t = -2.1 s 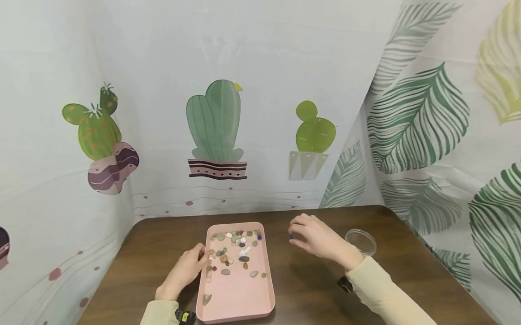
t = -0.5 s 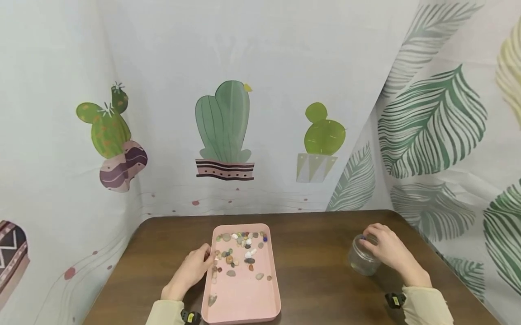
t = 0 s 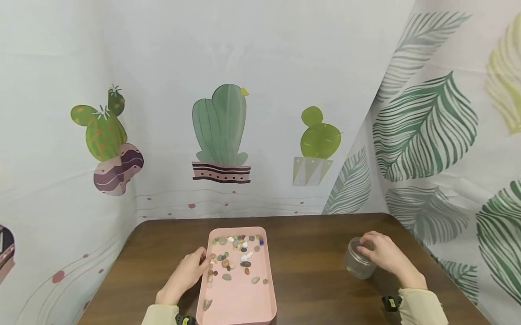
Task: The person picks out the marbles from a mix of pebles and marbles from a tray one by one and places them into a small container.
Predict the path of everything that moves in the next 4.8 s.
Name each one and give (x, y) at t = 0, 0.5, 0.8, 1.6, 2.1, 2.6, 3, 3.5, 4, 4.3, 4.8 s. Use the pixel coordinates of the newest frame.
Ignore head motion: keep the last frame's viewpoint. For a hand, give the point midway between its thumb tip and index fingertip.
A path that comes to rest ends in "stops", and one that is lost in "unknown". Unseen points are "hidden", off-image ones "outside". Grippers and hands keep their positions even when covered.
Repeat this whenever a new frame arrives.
right hand: (361, 248) (364, 249) (362, 248) (359, 236) (318, 251) (270, 251) (249, 246) (228, 242) (228, 252) stops

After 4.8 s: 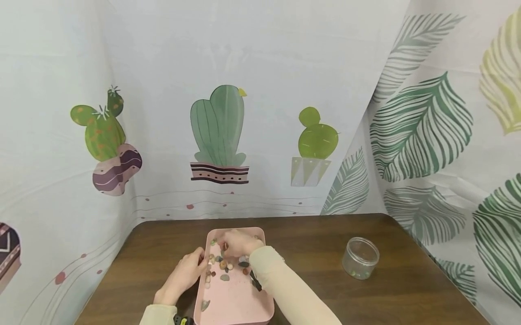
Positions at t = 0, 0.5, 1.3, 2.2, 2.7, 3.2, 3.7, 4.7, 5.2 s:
green glass marble: (224, 248) (232, 237) (260, 240) (322, 245) (354, 241) (359, 246) hidden hidden hidden
right hand: (226, 255) (233, 246) (262, 246) (324, 249) (357, 245) (362, 250) (361, 253) (355, 237) (318, 220)

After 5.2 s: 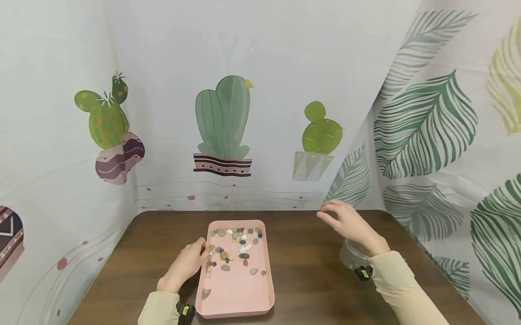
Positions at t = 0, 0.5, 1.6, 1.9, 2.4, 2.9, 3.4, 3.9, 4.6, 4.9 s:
pale yellow-green marble: (212, 234) (212, 234) hidden hidden (213, 235) (215, 234) (226, 234) (249, 235) (287, 227) (309, 224)
right hand: (320, 215) (277, 225) (216, 233) (212, 235) (214, 239) (217, 240) (226, 243) (253, 241) (289, 231) (310, 225)

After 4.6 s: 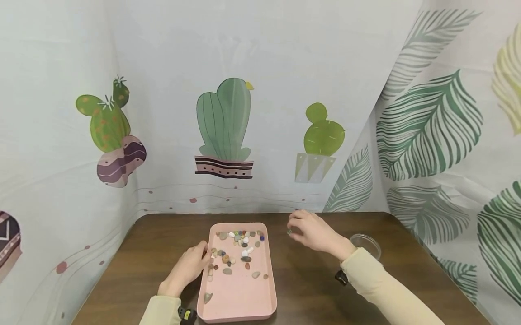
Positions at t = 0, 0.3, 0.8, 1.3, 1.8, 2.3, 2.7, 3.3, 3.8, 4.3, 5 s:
pale yellow-green marble: (289, 230) (311, 226) (339, 225) (357, 235) (361, 243) hidden hidden hidden hidden hidden hidden
right hand: (291, 234) (312, 228) (340, 228) (360, 238) (362, 245) (363, 247) (362, 245) (356, 225) (308, 216) (270, 229) (233, 247)

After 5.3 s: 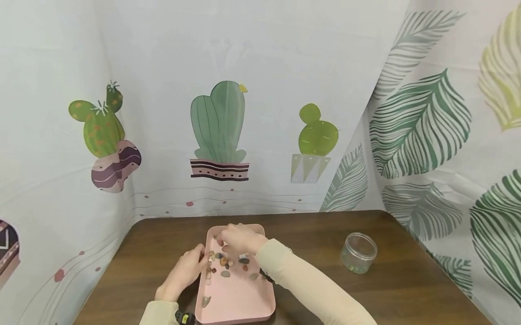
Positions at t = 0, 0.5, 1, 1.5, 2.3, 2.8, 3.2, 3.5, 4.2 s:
blue glass marble: (221, 255) (221, 251) (221, 250) (226, 251) (257, 243) (291, 234) (315, 225) (333, 224) (355, 234)
right hand: (223, 251) (225, 257) (224, 258) (227, 258) (258, 247) (294, 238) (316, 230) (334, 228) (359, 238)

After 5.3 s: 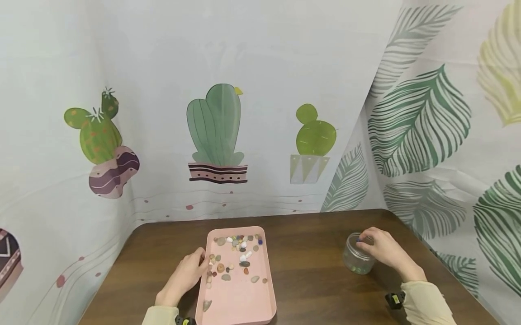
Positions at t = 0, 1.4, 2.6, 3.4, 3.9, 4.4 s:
right hand: (361, 243) (282, 231) (215, 261) (214, 274) stops

